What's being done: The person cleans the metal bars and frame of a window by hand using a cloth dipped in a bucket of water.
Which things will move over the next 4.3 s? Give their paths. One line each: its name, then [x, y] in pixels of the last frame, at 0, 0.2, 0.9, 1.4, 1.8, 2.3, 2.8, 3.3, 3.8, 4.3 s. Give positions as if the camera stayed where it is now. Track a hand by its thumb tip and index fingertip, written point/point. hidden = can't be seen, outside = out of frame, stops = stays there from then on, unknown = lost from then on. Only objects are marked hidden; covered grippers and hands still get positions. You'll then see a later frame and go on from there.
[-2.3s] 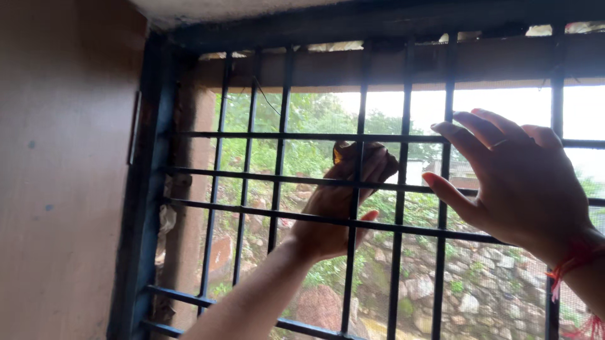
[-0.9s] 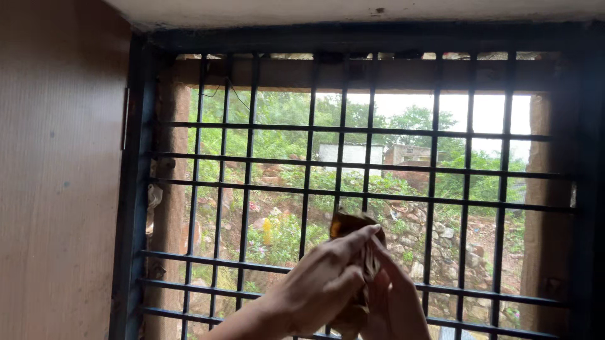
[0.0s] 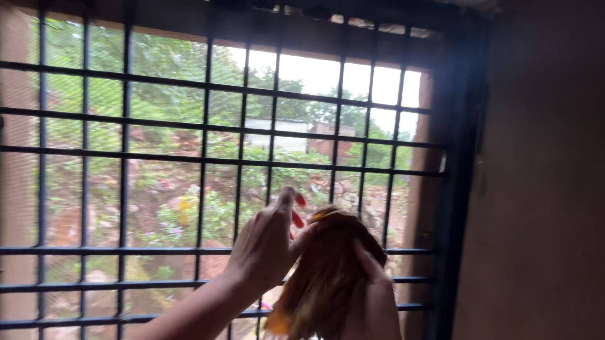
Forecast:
mustard-brown cleaning cloth: [326, 269] [434, 229] [414, 192] [401, 169] [384, 179] [366, 213] [362, 183] [381, 219] [423, 256] [406, 323]
left hand: [315, 225]/[296, 206] [331, 225]/[323, 195] [332, 241]/[326, 186] [332, 241]/[324, 189] [329, 239]/[324, 190] [333, 244]/[324, 198] [333, 243]/[319, 202] [332, 235]/[322, 200] [329, 265]/[328, 217] outside/[334, 322]
right hand: [351, 241]/[324, 236] [451, 238]/[440, 217] [401, 211]/[401, 190] [399, 196]/[388, 165] [386, 204]/[373, 189] [391, 243]/[359, 227] [382, 196]/[359, 177] [420, 234]/[383, 216] [450, 301]/[432, 267] outside/[397, 323]

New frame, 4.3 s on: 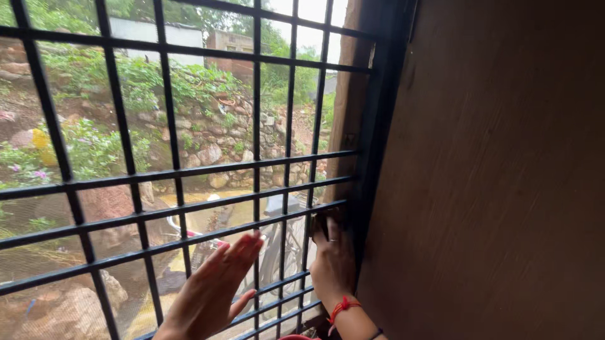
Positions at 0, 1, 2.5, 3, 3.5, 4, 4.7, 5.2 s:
mustard-brown cleaning cloth: [325, 224] [326, 225] [291, 246] [322, 255] [310, 257] [283, 308] [207, 283] [205, 249]
left hand: [255, 290]/[263, 240] [267, 288]/[244, 238] [268, 286]/[244, 237] [267, 289]/[245, 239] [267, 286]/[245, 237] [233, 323]/[219, 280] [137, 309]/[85, 275] [139, 311]/[110, 274]
right hand: [325, 252]/[318, 226] [317, 259]/[326, 224] [291, 268]/[285, 253] [322, 279]/[316, 250] [319, 279]/[309, 256] [293, 304]/[282, 284] [231, 283]/[218, 283] [221, 260]/[201, 237]

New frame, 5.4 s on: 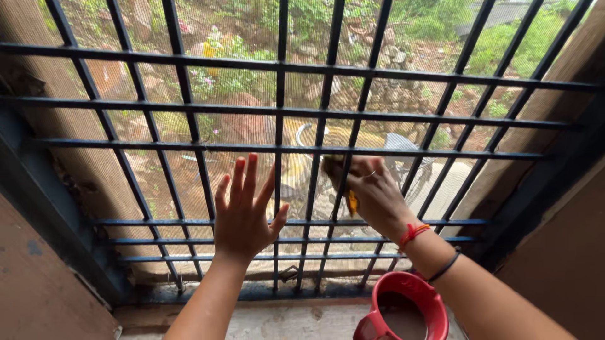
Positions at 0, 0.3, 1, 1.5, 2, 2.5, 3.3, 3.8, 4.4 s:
mustard-brown cleaning cloth: [340, 179] [336, 207] [326, 247] [265, 315] [264, 324] [261, 281] [268, 280] [267, 287] [260, 310]
left hand: [286, 204]/[274, 165] [287, 205]/[275, 166] [287, 228]/[267, 190] [249, 298]/[244, 289] [251, 333]/[243, 299] [251, 273]/[249, 277] [255, 274]/[251, 284] [255, 280]/[251, 294] [249, 308]/[246, 323]
right hand: [352, 190]/[335, 177] [355, 218]/[346, 216] [338, 245]/[344, 219] [271, 301]/[267, 291] [266, 339]/[270, 307] [272, 275]/[268, 276] [283, 273]/[280, 279] [287, 279]/[285, 286] [272, 304]/[272, 304]

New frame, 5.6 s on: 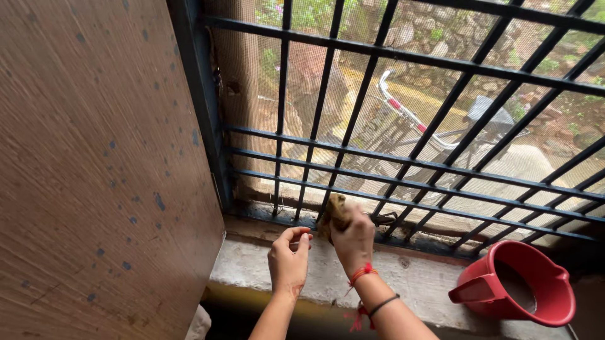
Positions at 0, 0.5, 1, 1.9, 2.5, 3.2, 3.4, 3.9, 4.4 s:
mustard-brown cleaning cloth: [335, 214] [296, 227] [318, 208] [314, 214] [308, 199] [302, 207] [286, 212] [254, 195] [253, 194]
left hand: [306, 234]/[308, 231] [317, 226]/[313, 228] [312, 214]/[307, 208] [311, 216]/[306, 214] [316, 203]/[310, 201] [300, 209]/[289, 209] [286, 223]/[275, 211] [262, 202]/[256, 193] [259, 213]/[257, 196]
right hand: [333, 217]/[343, 208] [320, 241]/[314, 207] [357, 196]/[351, 169] [353, 191]/[353, 164] [352, 189]/[354, 165] stops

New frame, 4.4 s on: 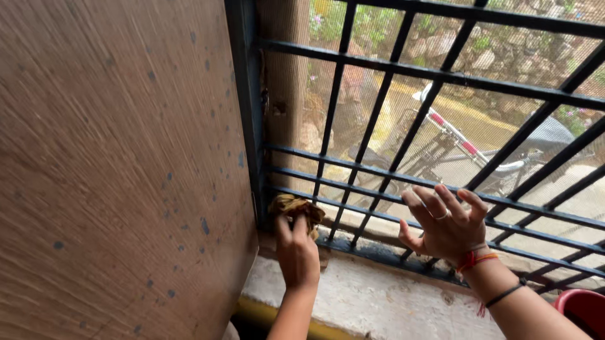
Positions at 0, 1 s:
mustard-brown cleaning cloth: [297, 212] [300, 186]
left hand: [301, 232]/[300, 215] [310, 197]/[310, 183]
right hand: [403, 220]/[408, 197] [427, 225]/[422, 197]

